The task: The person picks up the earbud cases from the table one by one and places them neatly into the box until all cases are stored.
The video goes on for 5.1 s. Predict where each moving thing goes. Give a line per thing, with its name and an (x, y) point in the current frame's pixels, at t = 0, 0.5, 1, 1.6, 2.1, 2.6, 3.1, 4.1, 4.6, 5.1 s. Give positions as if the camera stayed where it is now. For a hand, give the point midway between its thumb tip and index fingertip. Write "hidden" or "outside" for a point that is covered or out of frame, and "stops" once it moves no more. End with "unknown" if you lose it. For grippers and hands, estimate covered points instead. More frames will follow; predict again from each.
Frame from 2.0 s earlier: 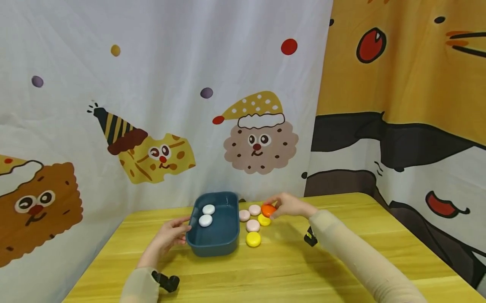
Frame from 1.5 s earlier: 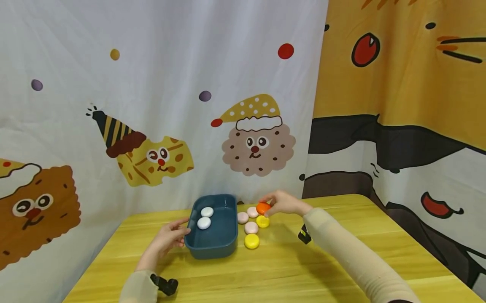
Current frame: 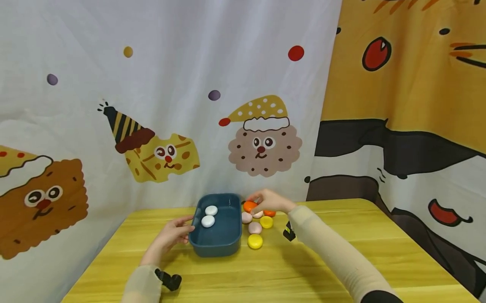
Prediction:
orange earbud case: (250, 206) (246, 205) (241, 205) (235, 204) (231, 203) (227, 202) (222, 202) (218, 203) stops
right hand: (249, 208) (245, 207) (239, 207) (233, 205) (230, 204) (226, 204) (222, 204) (218, 205) stops

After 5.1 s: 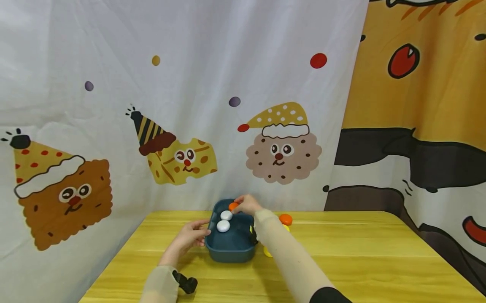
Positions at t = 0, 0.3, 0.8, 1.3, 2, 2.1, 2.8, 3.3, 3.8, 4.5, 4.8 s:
orange earbud case: (234, 207) (234, 209) (235, 212) (236, 221) stops
right hand: (234, 209) (234, 211) (234, 216) (234, 219) (254, 202) (260, 204) (282, 224) (282, 230) stops

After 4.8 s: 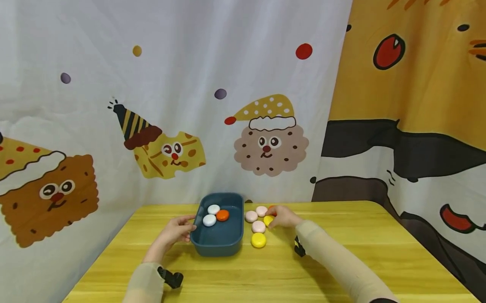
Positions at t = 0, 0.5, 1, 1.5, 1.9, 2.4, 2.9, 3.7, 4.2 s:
yellow earbud case: (269, 221) (270, 214) (268, 207) (263, 200) (259, 200) (256, 200) (251, 200) (241, 197) (236, 195)
right hand: (268, 223) (269, 217) (267, 210) (263, 203) (259, 202) (255, 201) (251, 202) (240, 199) (236, 197)

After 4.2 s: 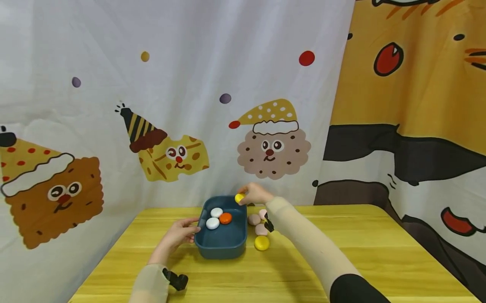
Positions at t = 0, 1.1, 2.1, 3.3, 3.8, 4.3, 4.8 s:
yellow earbud case: (239, 198) (237, 198) (235, 200) (235, 212) stops
right hand: (239, 200) (236, 200) (235, 201) (243, 197) (258, 194) (273, 204) (276, 212)

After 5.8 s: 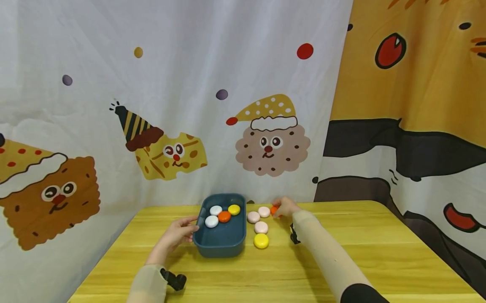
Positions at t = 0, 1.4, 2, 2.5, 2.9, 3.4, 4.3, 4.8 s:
orange earbud case: (275, 210) (272, 202) (268, 201) (259, 200) (249, 202) (243, 202) (237, 204) (234, 205)
right hand: (275, 212) (272, 204) (268, 204) (259, 202) (248, 204) (242, 204) (236, 206) (234, 207)

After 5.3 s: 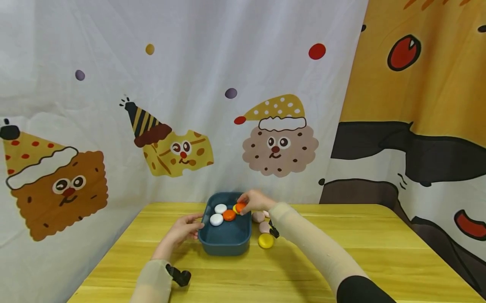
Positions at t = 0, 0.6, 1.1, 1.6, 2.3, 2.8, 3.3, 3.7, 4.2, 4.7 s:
orange earbud case: (241, 207) (242, 218) stops
yellow earbud case: (266, 241) (266, 241) (266, 241) (266, 241) (265, 242) (265, 241) (265, 241) (265, 241) (266, 236) (266, 227)
right hand: (240, 210) (240, 211) (248, 206) (260, 220) (265, 240) (263, 244) (263, 245) (264, 244) (265, 239) (265, 229)

